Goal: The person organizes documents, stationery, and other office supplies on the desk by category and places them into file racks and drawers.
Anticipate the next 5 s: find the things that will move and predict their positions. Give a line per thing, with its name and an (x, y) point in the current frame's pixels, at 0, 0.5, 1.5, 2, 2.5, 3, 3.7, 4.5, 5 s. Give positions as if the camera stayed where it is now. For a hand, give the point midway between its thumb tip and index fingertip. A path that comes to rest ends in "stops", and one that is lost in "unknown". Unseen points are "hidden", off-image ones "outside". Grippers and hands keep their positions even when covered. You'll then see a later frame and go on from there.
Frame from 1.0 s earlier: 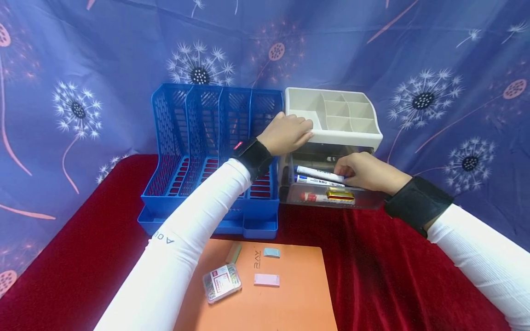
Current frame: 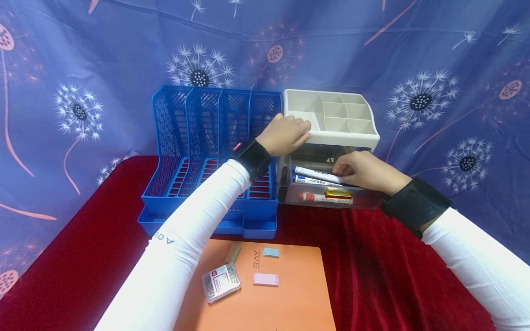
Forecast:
translucent top drawer with gold handle: (330, 188) (330, 188) (332, 186) (332, 187) (332, 186) (331, 183) (329, 173) (327, 166) (326, 159)
right hand: (345, 178) (350, 173) (341, 196) (342, 195) (341, 195) (339, 190) (337, 177) (333, 165) (333, 156)

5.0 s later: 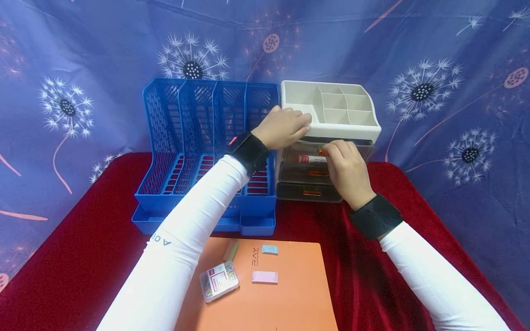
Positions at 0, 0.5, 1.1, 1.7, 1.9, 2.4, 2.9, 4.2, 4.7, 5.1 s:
right hand: (333, 150) (331, 147) (332, 145) (328, 160) (322, 175) (326, 174) (324, 171) (326, 177) (327, 182) (326, 186)

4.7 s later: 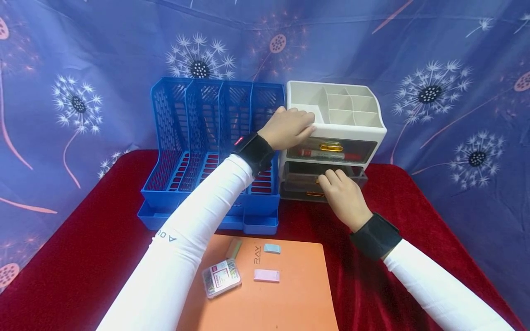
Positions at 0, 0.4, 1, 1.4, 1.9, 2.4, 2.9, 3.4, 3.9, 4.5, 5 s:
translucent middle drawer with gold handle: (323, 179) (323, 182) (324, 186) (324, 189) (326, 192) (328, 195) (327, 197) (328, 199) stops
right hand: (331, 183) (330, 187) (330, 193) (328, 199) (333, 202) (336, 208) (335, 211) (337, 215) (340, 217) (334, 218) (292, 246)

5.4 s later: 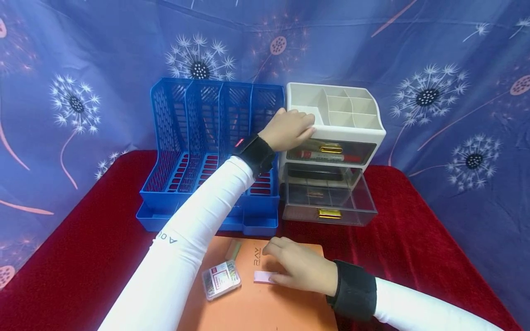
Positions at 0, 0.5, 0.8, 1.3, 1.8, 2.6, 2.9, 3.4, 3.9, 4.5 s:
pink eraser: (266, 277) (266, 278) (267, 280) (271, 283) (283, 259) (318, 193) (325, 190) (328, 192) (327, 196) (328, 200)
right hand: (272, 270) (272, 284) (273, 286) (277, 288) (292, 264) (328, 198) (336, 194) (340, 197) (337, 200) (337, 203)

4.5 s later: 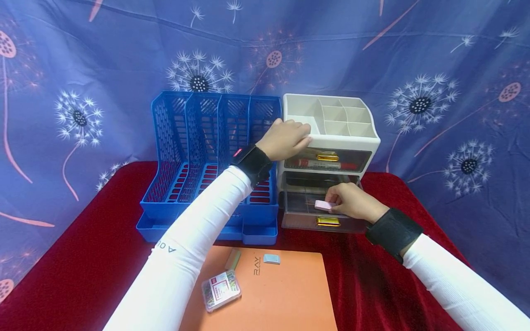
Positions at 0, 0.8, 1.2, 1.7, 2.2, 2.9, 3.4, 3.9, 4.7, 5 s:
light blue eraser: (272, 258) (272, 258) (272, 258) (272, 258) (273, 258) (272, 258) (271, 260) (273, 259) (296, 226) (309, 208)
right hand: (335, 209) (334, 207) (333, 201) (301, 242) (284, 266) (278, 263) (277, 263) (281, 263) (306, 230) (319, 212)

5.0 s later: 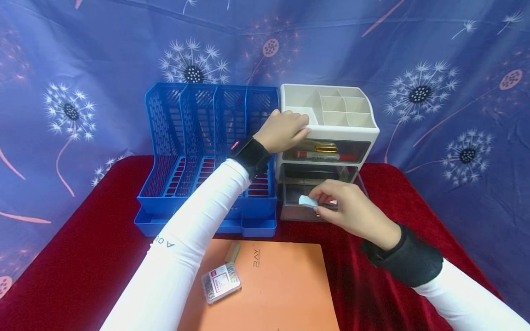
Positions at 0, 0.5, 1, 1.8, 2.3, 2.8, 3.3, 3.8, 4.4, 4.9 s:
light blue eraser: (308, 201) (326, 188) (328, 189) (330, 192) stops
right hand: (318, 206) (339, 192) (340, 192) (341, 193) (341, 193) (334, 186) (296, 213) (261, 246) (235, 261) (231, 263)

